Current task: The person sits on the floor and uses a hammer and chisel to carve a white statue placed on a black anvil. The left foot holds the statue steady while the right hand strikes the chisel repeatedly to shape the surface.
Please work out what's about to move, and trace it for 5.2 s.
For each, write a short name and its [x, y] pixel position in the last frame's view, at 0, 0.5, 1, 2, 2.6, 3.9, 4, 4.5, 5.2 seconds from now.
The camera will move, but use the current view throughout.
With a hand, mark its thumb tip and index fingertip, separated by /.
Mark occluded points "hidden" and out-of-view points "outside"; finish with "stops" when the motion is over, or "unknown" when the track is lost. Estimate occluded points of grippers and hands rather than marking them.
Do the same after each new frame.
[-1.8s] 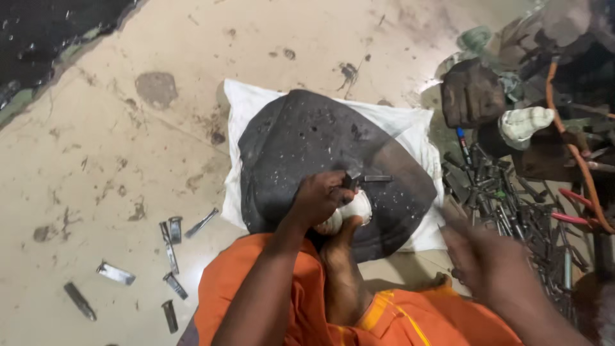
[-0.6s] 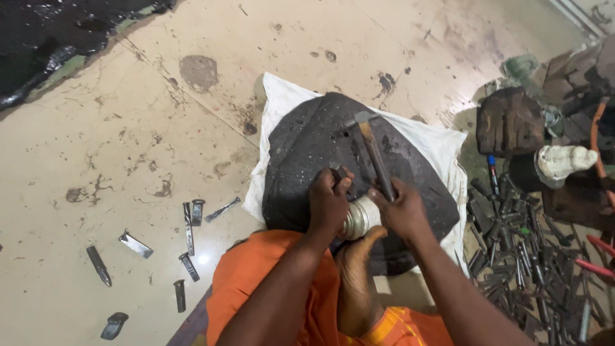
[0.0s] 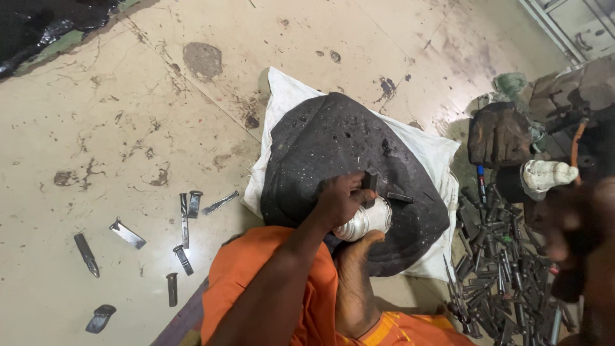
hammer with wooden handle: [581, 235] [483, 210] [429, 196] [614, 131] [420, 177] [494, 123] [601, 76] [534, 158] outside
left hand: [373, 194]/[371, 182] [373, 193]/[376, 185] [369, 194]/[366, 175] [365, 187]/[365, 182] [365, 186]/[368, 180] [369, 185]/[370, 179] [369, 188]/[372, 180] [366, 193]/[371, 185] [363, 195]/[362, 195]
right hand: [510, 217]/[515, 187] [528, 214]/[534, 181] [523, 235]/[521, 211] [533, 182]/[559, 183] [473, 213]/[480, 216] [497, 172]/[501, 165] [557, 128]/[553, 122] [501, 225]/[511, 196] [533, 287]/[564, 253]

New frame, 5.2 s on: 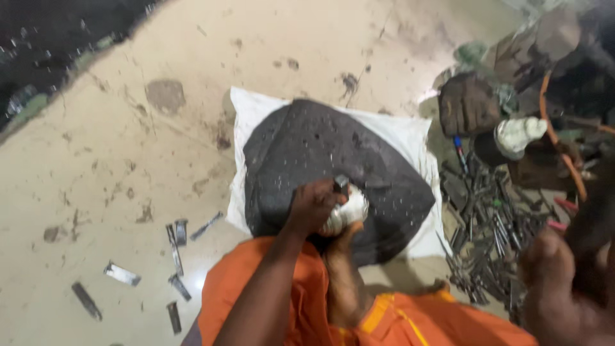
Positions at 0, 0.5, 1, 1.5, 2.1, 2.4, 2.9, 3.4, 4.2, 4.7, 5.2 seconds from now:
hammer with wooden handle: [591, 216] [406, 226] [437, 214] [375, 173] [398, 173] [459, 131] hidden hidden hidden [451, 239] [422, 247]
short dark steel chisel: [340, 187] [344, 197] [321, 182] [309, 183] [326, 181] [339, 184] [344, 187] [346, 190] [349, 192] [354, 198] [359, 207]
left hand: [340, 194]/[340, 193] [348, 200]/[346, 192] [333, 184]/[323, 178] [318, 178]/[316, 177] [335, 185]/[334, 178] [343, 192]/[344, 182] [347, 195]/[349, 187] [347, 201]/[348, 198] [346, 200]/[344, 204] [345, 203]/[357, 194] [343, 216]/[362, 202]
right hand: [500, 248]/[520, 210] [439, 280]/[434, 243] [424, 247]/[425, 235] [353, 204]/[373, 199] [402, 208]/[412, 181] [469, 187]/[463, 176] [470, 208]/[464, 177] [495, 234]/[506, 202] [459, 255]/[462, 222] [445, 280]/[451, 247] [435, 286]/[447, 257]

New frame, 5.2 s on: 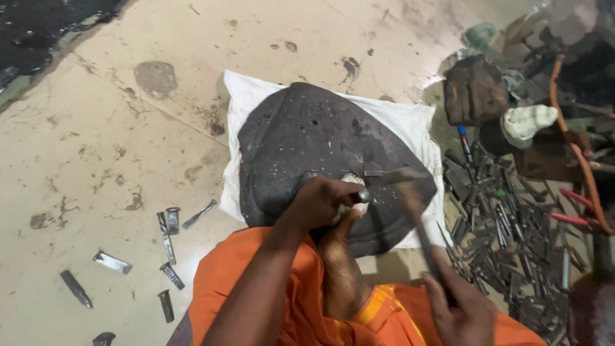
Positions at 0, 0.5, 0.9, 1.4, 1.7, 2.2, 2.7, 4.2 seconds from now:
hammer with wooden handle: [423, 238] [490, 282] [463, 241] [479, 162] [492, 94] [559, 92] [404, 178] [422, 227]
short dark steel chisel: [358, 196] [359, 207] [316, 156] [345, 174] [340, 170] [341, 172] [346, 178] [360, 181]
left hand: [342, 205]/[362, 191] [349, 208]/[365, 197] [328, 165]/[328, 156] [340, 187]/[349, 177] [342, 175]/[346, 171] [339, 177]/[344, 173] [345, 180]/[348, 175] [355, 181]/[365, 169]
right hand: [435, 278]/[449, 249] [444, 303]/[458, 284] [449, 269]/[469, 241] [449, 205]/[447, 187] [464, 161]/[461, 151] [455, 158]/[455, 149] [435, 206]/[433, 176] [435, 259]/[444, 233]

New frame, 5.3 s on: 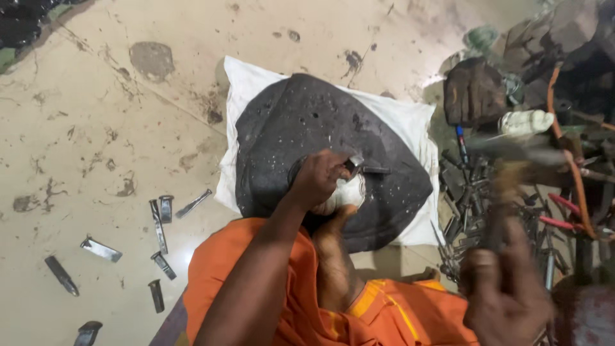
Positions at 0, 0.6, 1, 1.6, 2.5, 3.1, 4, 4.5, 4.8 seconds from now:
hammer with wooden handle: [497, 219] [530, 231] [539, 225] [454, 220] [427, 214] [374, 163] [476, 72] [568, 95] [567, 119]
short dark steel chisel: [352, 165] [355, 176] [352, 176] [353, 186] [322, 159] [330, 161] [339, 163] [343, 166] [343, 168]
left hand: [344, 161]/[350, 154] [348, 175]/[356, 161] [338, 177]/[352, 163] [343, 192]/[349, 188] [320, 164]/[325, 156] [331, 162]/[328, 150] [339, 170]/[342, 158] [340, 173]/[346, 164] [337, 173]/[347, 166]
right hand: [484, 260]/[514, 229] [446, 257]/[444, 241] [449, 246]/[469, 213] [447, 260]/[455, 235] [402, 231]/[402, 224] [360, 180]/[374, 181] [466, 138]/[479, 91] [434, 177]/[434, 138] [512, 172]/[499, 172]

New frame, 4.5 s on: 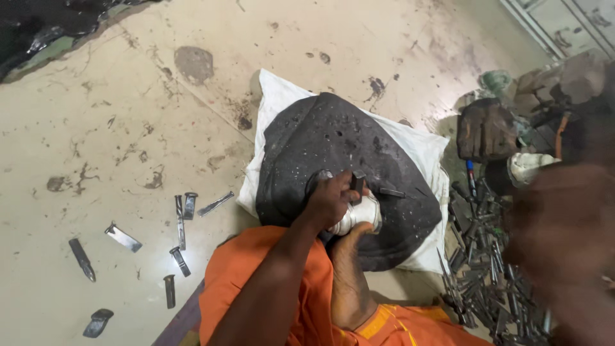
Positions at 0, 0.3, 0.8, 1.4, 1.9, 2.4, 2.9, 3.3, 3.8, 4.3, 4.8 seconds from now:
hammer with wooden handle: [586, 144] [584, 166] [580, 200] [458, 230] [563, 305] [420, 254] [557, 180] [472, 169] [613, 230] [491, 234] [433, 244]
short dark steel chisel: [357, 187] [357, 189] [359, 191] [360, 198] [359, 204] [365, 214] [351, 184] [347, 180] [353, 186] [364, 190] [366, 201]
left hand: [353, 194]/[359, 186] [351, 194]/[361, 188] [353, 197]/[359, 184] [363, 212]/[360, 203] [353, 213]/[359, 214] [358, 216]/[367, 206] [350, 189]/[355, 181] [349, 189]/[353, 180] [347, 192]/[357, 188] [359, 197]/[362, 191] [361, 199]/[375, 201]
right hand: [451, 207]/[453, 170] [525, 211]/[511, 210] [455, 250]/[447, 208] [463, 277]/[474, 244] [462, 287]/[485, 253] [427, 291]/[441, 262] [512, 256]/[531, 225] [468, 220]/[470, 192] [496, 246]/[515, 215] [471, 270]/[491, 238] [447, 290]/[459, 263]

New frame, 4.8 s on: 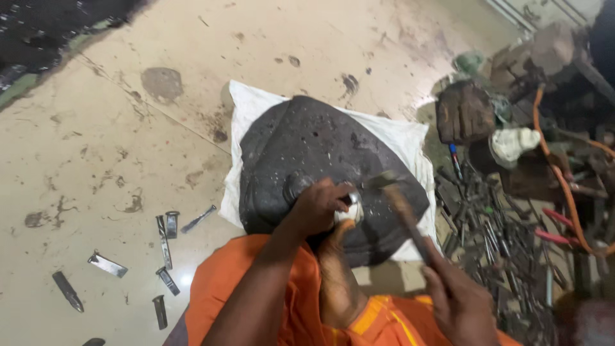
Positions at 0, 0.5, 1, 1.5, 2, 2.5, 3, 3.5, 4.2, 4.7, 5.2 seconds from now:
hammer with wooden handle: [415, 234] [493, 287] [460, 218] [444, 232] [463, 251] [338, 182] [363, 176] [351, 176] [347, 176] [409, 178] [474, 159]
short dark steel chisel: [349, 199] [354, 211] [335, 175] [350, 198] [307, 167] [284, 156] [291, 175] [292, 166] [313, 180] [341, 177] [350, 183]
silvery white statue: [344, 210] [344, 210] [344, 210] [344, 210] [344, 210] [327, 208] [338, 203] [331, 197] [340, 213] stops
left hand: [344, 197]/[357, 197] [348, 217]/[358, 202] [335, 184]/[341, 171] [342, 209]/[355, 191] [313, 177]/[316, 167] [285, 160]/[275, 152] [294, 177]/[290, 170] [298, 173]/[301, 167] [318, 184]/[307, 180] [348, 180]/[348, 171] [351, 187]/[352, 185]
right hand: [434, 277]/[442, 248] [457, 302]/[473, 276] [461, 271]/[481, 239] [446, 275]/[450, 246] [433, 270]/[449, 247] [340, 208]/[343, 185] [347, 197]/[345, 184] [340, 197]/[338, 183] [344, 199]/[348, 190] [403, 201]/[418, 178] [475, 184]/[477, 179]

